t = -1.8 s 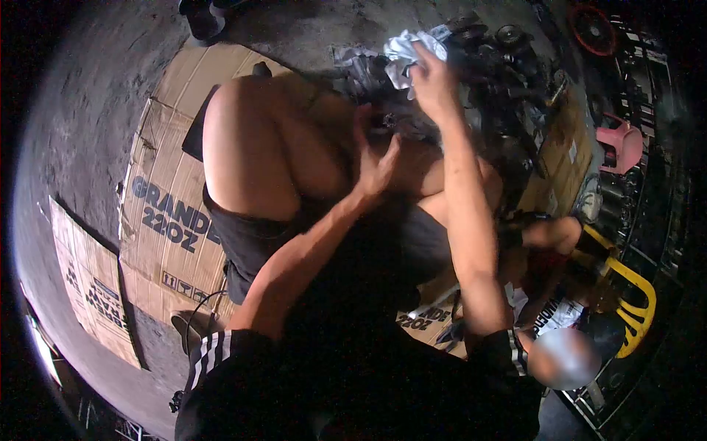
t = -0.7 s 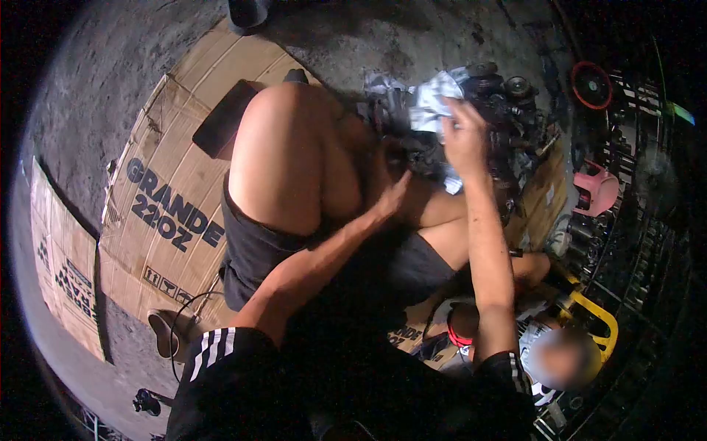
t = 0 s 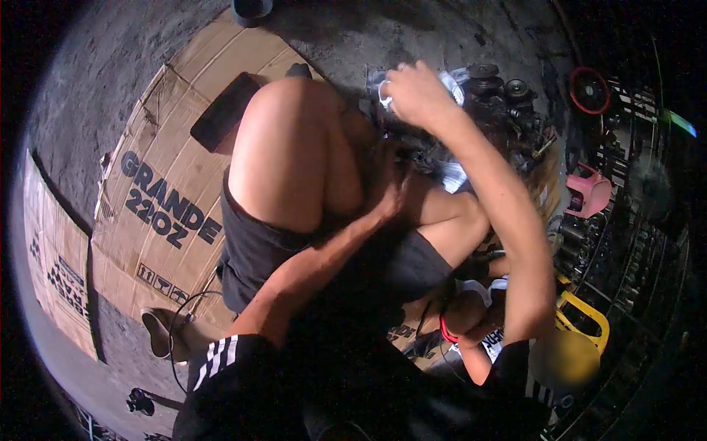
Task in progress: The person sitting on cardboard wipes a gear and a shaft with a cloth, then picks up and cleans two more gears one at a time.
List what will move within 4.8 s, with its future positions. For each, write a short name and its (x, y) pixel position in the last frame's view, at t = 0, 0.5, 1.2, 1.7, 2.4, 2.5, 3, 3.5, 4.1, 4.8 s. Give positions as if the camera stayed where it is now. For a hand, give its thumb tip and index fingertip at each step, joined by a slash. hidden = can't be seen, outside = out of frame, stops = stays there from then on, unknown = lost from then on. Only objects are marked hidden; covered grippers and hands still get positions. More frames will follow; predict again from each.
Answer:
white cleaning cloth: (388, 95) (392, 103) (394, 63) (435, 92) (441, 83) (445, 89) (447, 87) (438, 84) (434, 90) (440, 94)
dark metal pump with gear and shaft: (411, 139) (406, 134) (412, 114) stops
left hand: (411, 162)/(407, 147) (409, 162)/(406, 145) (411, 157)/(407, 140) outside outside outside outside outside (436, 39)/(430, 18) (434, 42)/(423, 16)
right hand: (400, 98)/(395, 95) (389, 125)/(395, 124) (413, 69)/(401, 60) (443, 107)/(439, 103) (441, 98)/(439, 84) (448, 106)/(447, 93) (456, 102)/(451, 88) (448, 94)/(440, 82) (448, 98)/(444, 88) (445, 96)/(450, 93)

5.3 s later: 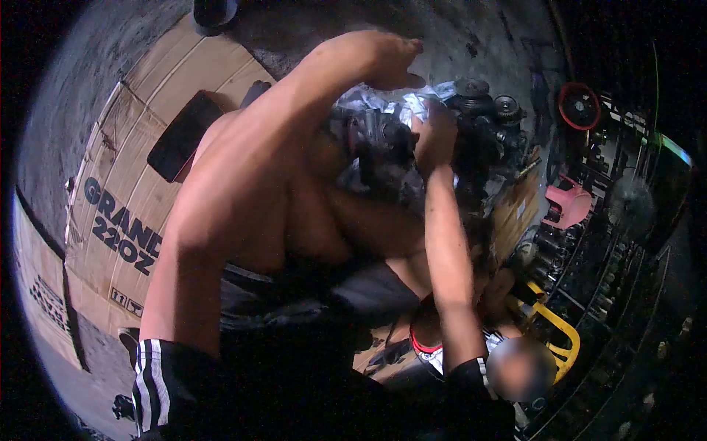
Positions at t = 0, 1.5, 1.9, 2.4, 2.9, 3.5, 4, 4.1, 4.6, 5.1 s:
white cleaning cloth: (415, 108) hidden (375, 102) (497, 107) (458, 93) (425, 95) (393, 99) (380, 102) (391, 96) (365, 98)
left hand: (417, 85)/(413, 51) (425, 81)/(420, 63) (417, 71)/(411, 52) (438, 74)/(430, 46) outside outside outside outside outside outside
right hand: (415, 113)/(425, 101) (405, 86)/(401, 73) (394, 113)/(387, 108) (511, 109)/(506, 102) (480, 80)/(475, 72) (400, 89)/(401, 89) (405, 103)/(398, 89) (407, 117)/(400, 103) (402, 71)/(397, 72) (391, 106)/(381, 103)

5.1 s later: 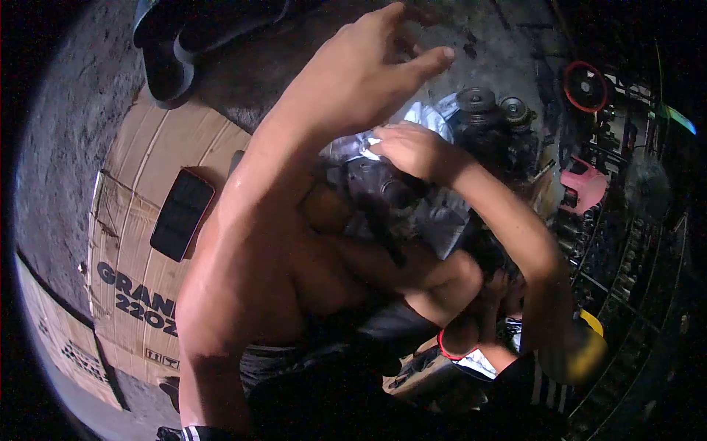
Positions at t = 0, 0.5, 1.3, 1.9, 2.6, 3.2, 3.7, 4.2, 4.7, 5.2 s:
white cleaning cloth: (359, 147) (379, 147) (445, 225) (459, 233) (396, 212) (393, 215) (536, 351) (552, 382) (381, 213) (380, 219)
dark metal pump with gear and shaft: (387, 185) (387, 185) (387, 185) (389, 187) (404, 155) (396, 131) (379, 125) (377, 119) (359, 126) (323, 151)
left hand: (510, 46)/(421, 12) (440, 72)/(399, 36) (375, 280)/(371, 256) (407, 264)/(396, 244) (437, 185)/(451, 151) (426, 181)/(422, 162) (387, 179)/(395, 157) (367, 179)/(371, 168) (337, 210)/(342, 199) (312, 221)/(310, 207)
right hand: (389, 152)/(378, 148) (402, 161)/(395, 153) (441, 240)/(446, 220) (457, 248)/(446, 231) (413, 219)/(411, 203) (426, 206)/(405, 209) (547, 347)/(545, 327) (556, 384)/(559, 360) (386, 217)/(397, 196) (389, 222)/(405, 195)

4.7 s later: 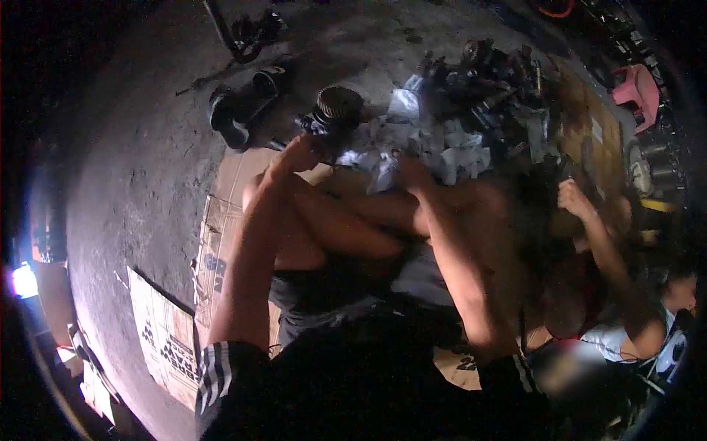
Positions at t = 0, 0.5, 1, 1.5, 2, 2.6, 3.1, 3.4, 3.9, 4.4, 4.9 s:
white cleaning cloth: (386, 171) (380, 172) (377, 166) (339, 121) (329, 162) (346, 131) (323, 159) (303, 163) (258, 155) (197, 206) (267, 171)
dark metal pump with gear and shaft: (331, 119) (315, 141) stops
left hand: (320, 160)/(327, 157) (303, 168)/(307, 165) (290, 174)/(290, 163) (288, 133)/(284, 124) (279, 126)/(283, 118) (270, 125)/(274, 118) (261, 125)/(266, 119) (255, 125)/(263, 118) (264, 153)/(266, 129) (178, 209)/(187, 201) (287, 167)/(275, 152)
right hand: (389, 172)/(393, 154) (387, 171)/(390, 147) (382, 162)/(380, 147) (347, 138)/(333, 116) (339, 183)/(330, 169) (358, 153)/(355, 131) (333, 178)/(327, 165) (314, 174)/(306, 163) (265, 156)/(250, 142) (318, 121)/(320, 92) (424, 158)/(427, 143)

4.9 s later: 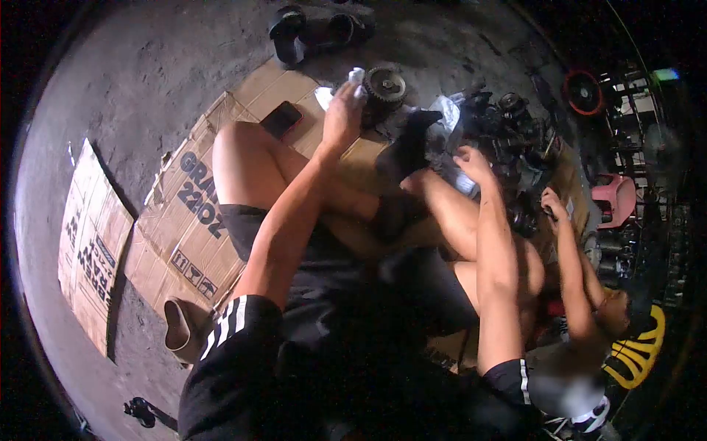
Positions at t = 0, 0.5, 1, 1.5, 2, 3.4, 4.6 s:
white cleaning cloth: (340, 90) (338, 97) (346, 139) (340, 130) (351, 137) (363, 94) (367, 97)
left hand: (363, 97)/(359, 80) (369, 113)/(367, 96) (371, 169)/(373, 152) (363, 147)/(364, 135) (338, 117)/(348, 116) (348, 71)/(338, 83) (355, 53)/(350, 59)
right hand: (454, 157)/(459, 148) (462, 132)/(463, 127) (468, 155)/(462, 155) (463, 193)/(457, 188) (369, 163)/(366, 162) (392, 112)/(386, 122) (398, 128)/(401, 120)

